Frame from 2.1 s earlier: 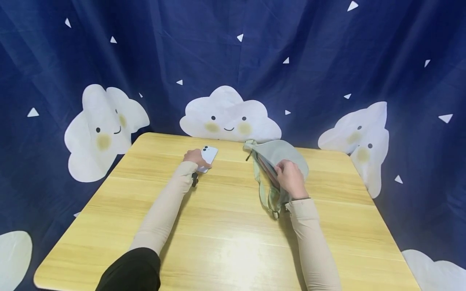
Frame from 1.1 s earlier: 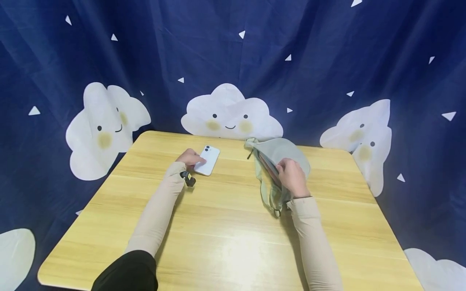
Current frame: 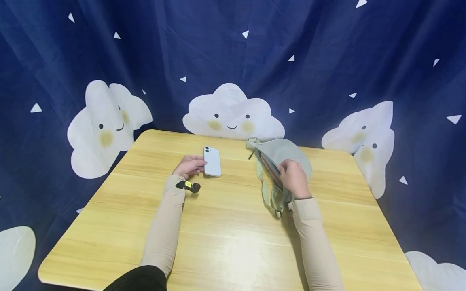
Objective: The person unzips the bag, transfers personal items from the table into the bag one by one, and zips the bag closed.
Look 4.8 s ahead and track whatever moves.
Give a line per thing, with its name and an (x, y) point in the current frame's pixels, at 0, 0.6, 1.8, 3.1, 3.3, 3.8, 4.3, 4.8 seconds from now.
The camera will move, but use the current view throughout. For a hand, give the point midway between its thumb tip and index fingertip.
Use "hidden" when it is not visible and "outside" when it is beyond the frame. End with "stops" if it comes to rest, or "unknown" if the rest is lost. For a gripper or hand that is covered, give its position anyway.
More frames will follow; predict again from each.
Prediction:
light blue smartphone: (212, 162) (211, 161) (220, 159) (233, 158) (236, 159) (242, 160) (248, 163) (254, 164)
left hand: (204, 162) (203, 161) (211, 160) (224, 159) (227, 160) (233, 162) (238, 164) (245, 164)

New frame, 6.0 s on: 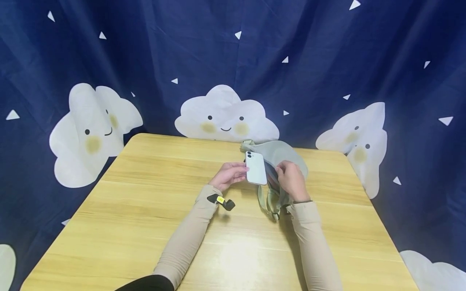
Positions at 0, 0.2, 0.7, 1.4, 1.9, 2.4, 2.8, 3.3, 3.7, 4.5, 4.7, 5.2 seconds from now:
light blue smartphone: (256, 168) (256, 169) (258, 168) (264, 169) stops
left hand: (246, 168) (246, 169) (248, 170) (256, 171) (260, 173) (260, 172) stops

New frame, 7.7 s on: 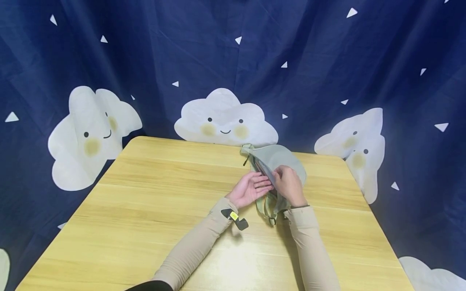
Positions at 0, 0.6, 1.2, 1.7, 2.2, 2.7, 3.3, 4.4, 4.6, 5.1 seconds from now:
left hand: (263, 176) (264, 174) (265, 173) (265, 173) (264, 173) (250, 167) (238, 153) (248, 152) (246, 154) (240, 157)
right hand: (273, 174) (272, 175) (273, 175) (272, 175) (272, 176) (279, 176) (310, 182) (300, 187) stops

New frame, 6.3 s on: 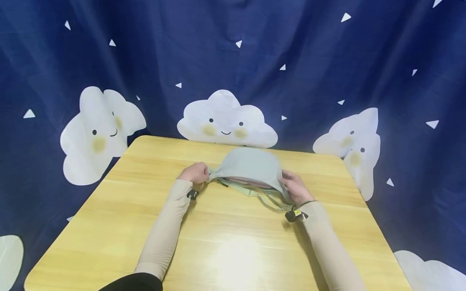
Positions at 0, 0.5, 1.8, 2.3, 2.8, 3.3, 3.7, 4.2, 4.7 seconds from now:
gray-green zippered bag: (250, 169) (236, 168) (230, 166) (234, 166) stops
left hand: (203, 179) (188, 181) (193, 178) stops
right hand: (278, 174) (263, 171) (238, 155) (218, 171) (211, 183) (208, 184) stops

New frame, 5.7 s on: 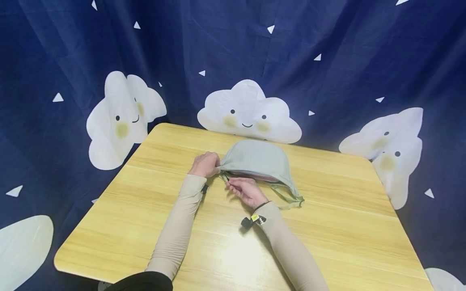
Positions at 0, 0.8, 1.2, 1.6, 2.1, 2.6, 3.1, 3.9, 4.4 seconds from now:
right hand: (227, 182) (232, 181) (235, 181) (236, 182) (239, 182) stops

